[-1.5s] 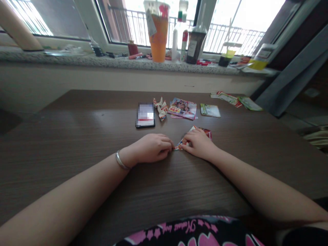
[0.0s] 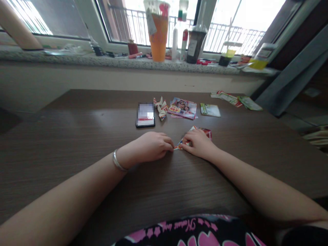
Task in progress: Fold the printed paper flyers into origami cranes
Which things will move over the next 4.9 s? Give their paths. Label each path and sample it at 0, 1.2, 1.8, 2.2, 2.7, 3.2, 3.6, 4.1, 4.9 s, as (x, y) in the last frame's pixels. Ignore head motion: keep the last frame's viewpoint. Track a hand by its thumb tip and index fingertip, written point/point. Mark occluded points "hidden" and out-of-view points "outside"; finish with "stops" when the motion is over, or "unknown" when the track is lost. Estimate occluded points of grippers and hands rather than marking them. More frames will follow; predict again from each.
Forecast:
colorful printed square flyer: (192, 135) (181, 134) (181, 133) (178, 134) stops
left hand: (167, 151)/(173, 154) (174, 155)/(176, 155) (177, 153)/(178, 153) (180, 158)/(183, 148) (183, 160)/(184, 140) (183, 158)/(183, 137) (183, 154)/(182, 135) (184, 156)/(182, 136) (184, 158)/(182, 138)
right hand: (180, 146)/(185, 146) (182, 139)/(184, 120) (186, 131)/(188, 129) (184, 132)/(185, 133) (185, 132)/(187, 133) (185, 136)/(187, 128) (181, 150)/(184, 128) (183, 144)/(187, 123) (187, 129)/(193, 116)

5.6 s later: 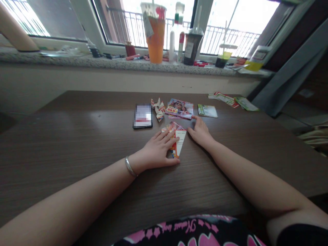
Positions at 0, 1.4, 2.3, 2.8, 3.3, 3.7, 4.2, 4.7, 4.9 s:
colorful printed square flyer: (176, 137) (176, 138) (177, 137) (178, 145) (175, 144) (174, 142) (176, 135) (171, 137) (172, 137)
left hand: (180, 162)/(179, 138) (174, 155)/(175, 135) (173, 150)/(175, 122) (168, 148)/(172, 145) unknown
right hand: (187, 129)/(190, 116) (180, 145)/(180, 126) (189, 124)/(187, 134) (190, 148)/(182, 144) (193, 152)/(184, 147) (193, 147)/(193, 148) (196, 141)/(196, 144) (185, 141)/(190, 140) (189, 142)/(190, 141)

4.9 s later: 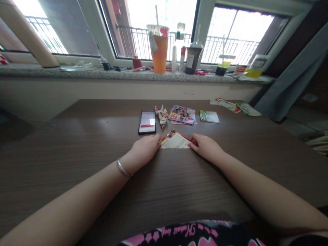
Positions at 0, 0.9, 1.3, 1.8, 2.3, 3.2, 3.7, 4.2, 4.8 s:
colorful printed square flyer: (175, 140) (171, 149) (170, 144) (169, 145) (168, 144) (169, 148) (167, 150) stops
left hand: (162, 144)/(158, 144) (156, 150)/(158, 152) (162, 156)/(164, 154) (166, 172)/(173, 159) (169, 169)/(168, 163) (163, 158)/(160, 163) (161, 159)/(159, 160) (159, 157)/(155, 159) (157, 157)/(155, 158)
right hand: (189, 144)/(190, 143) (181, 154)/(181, 156) (180, 154)/(181, 156) (180, 158)/(179, 161) (179, 159)/(179, 162) (178, 161)/(174, 158) (176, 161)/(175, 160) (176, 159)/(172, 159) (175, 159)/(169, 158)

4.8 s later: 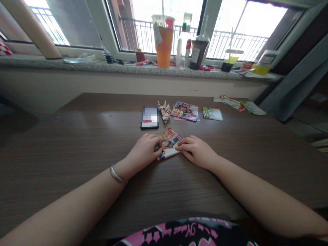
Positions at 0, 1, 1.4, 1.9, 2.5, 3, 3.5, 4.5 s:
colorful printed square flyer: (170, 143) (171, 137) stops
left hand: (162, 149)/(160, 149) (166, 151)/(168, 150) (166, 152)/(169, 147) (166, 154)/(169, 145) (169, 156)/(170, 144) (172, 160)/(170, 144) (171, 161)/(175, 146) (172, 163)/(177, 148)

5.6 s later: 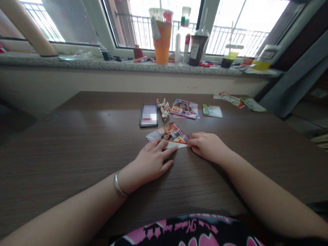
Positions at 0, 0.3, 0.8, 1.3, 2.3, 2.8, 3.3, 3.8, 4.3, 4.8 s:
left hand: (174, 161)/(178, 148) (173, 161)/(178, 148) (173, 161)/(177, 149) (173, 161)/(177, 148) (173, 161)/(176, 151) (169, 158)/(171, 152) (160, 154)/(169, 152) (157, 154)/(166, 154) (155, 154)/(163, 157) (163, 151)/(167, 150)
right hand: (191, 146)/(189, 147) (193, 146)/(192, 149) (199, 145)/(197, 148) (186, 149)/(181, 148) (184, 151)/(181, 150) (185, 150)/(182, 151) (187, 150)/(184, 151) (188, 150)/(185, 151) (191, 150)/(186, 151) (188, 152)/(184, 151)

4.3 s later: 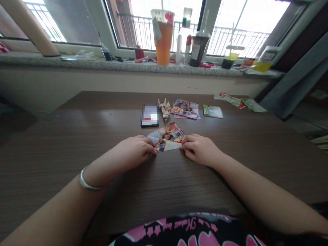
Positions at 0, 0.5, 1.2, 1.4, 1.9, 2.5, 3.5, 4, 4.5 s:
colorful printed square flyer: (169, 137) (168, 138) (171, 148) (169, 151) (169, 151) (171, 149) (173, 142) (176, 139) (179, 139)
left hand: (149, 153)/(157, 156) (157, 150)/(161, 149) (161, 153)/(162, 150) (162, 155)/(162, 150) (160, 150)/(164, 146) (164, 161)/(168, 143) (164, 152)/(165, 147) (163, 159)/(169, 146) (166, 171)/(172, 144)
right hand: (185, 150)/(181, 150) (183, 151)/(178, 151) (185, 144)/(178, 143) (185, 145)/(178, 143) (184, 146)/(177, 144) (183, 148)/(176, 146) (182, 160)/(172, 153) (183, 149)/(178, 150) (187, 139)/(186, 144)

